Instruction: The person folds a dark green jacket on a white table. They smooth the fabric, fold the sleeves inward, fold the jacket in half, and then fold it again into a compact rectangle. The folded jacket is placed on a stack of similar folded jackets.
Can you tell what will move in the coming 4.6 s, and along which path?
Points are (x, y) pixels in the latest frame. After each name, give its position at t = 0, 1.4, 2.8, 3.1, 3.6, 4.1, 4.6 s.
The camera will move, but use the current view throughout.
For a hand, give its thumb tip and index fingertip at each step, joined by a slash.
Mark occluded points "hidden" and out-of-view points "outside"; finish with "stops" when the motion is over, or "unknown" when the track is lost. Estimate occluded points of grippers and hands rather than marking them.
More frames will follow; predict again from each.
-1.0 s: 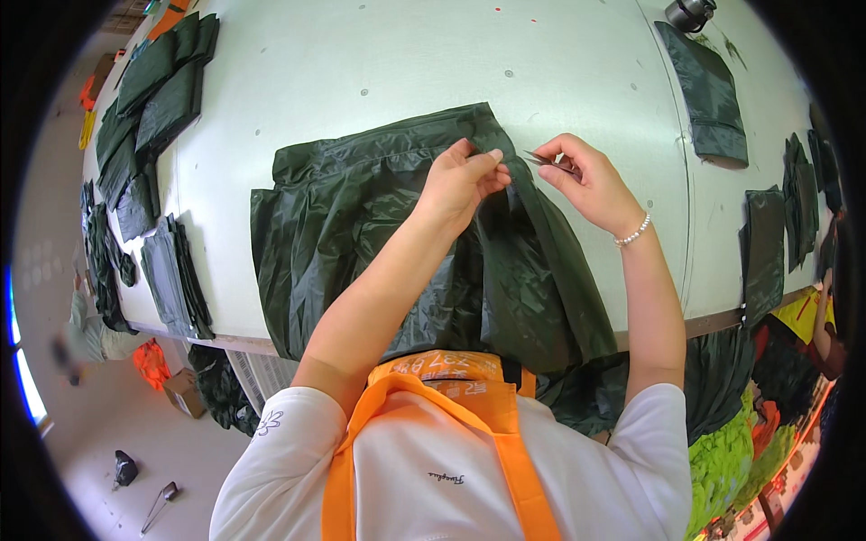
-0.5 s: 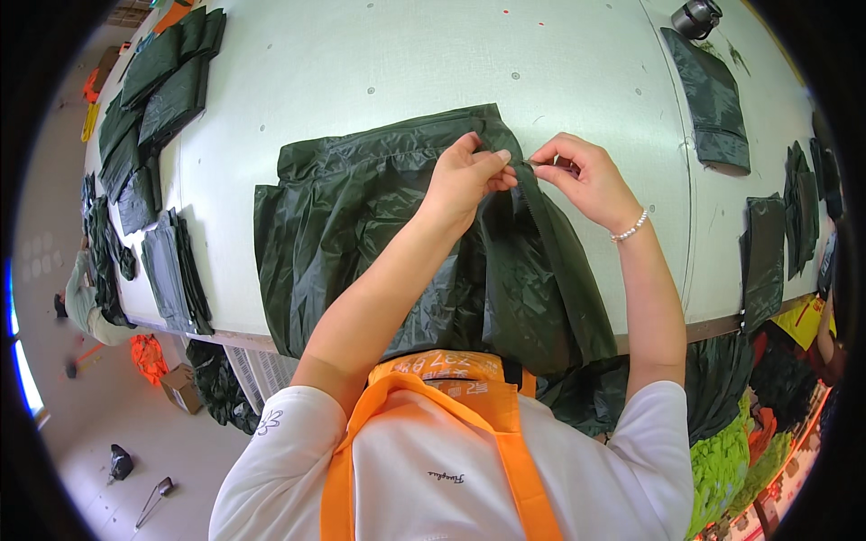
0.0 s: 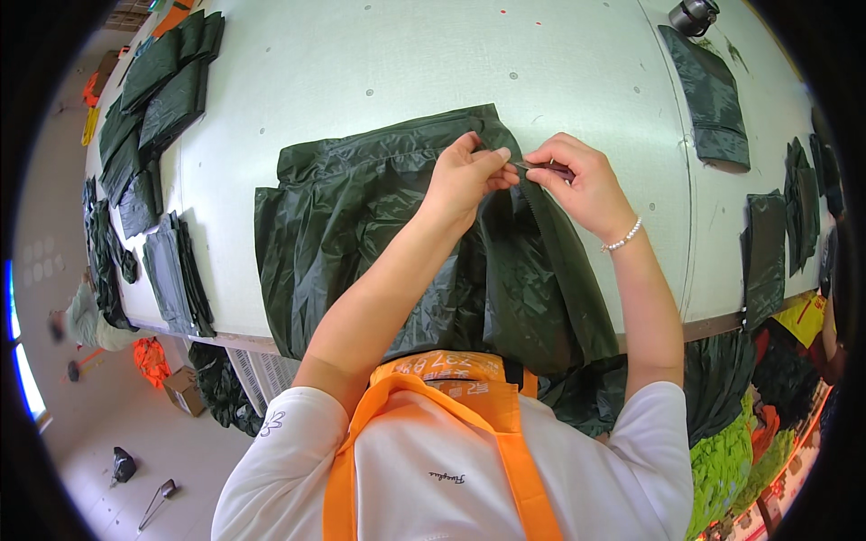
dark green jacket: (436, 246) (391, 285) (375, 233) (405, 251) (401, 199) (437, 144) (437, 144)
small thread snips: (547, 168) (687, 214) stops
left hand: (504, 149)/(499, 144) (498, 338)/(510, 306) unknown
right hand: (532, 174)/(533, 162) (545, 239)/(530, 242) unknown

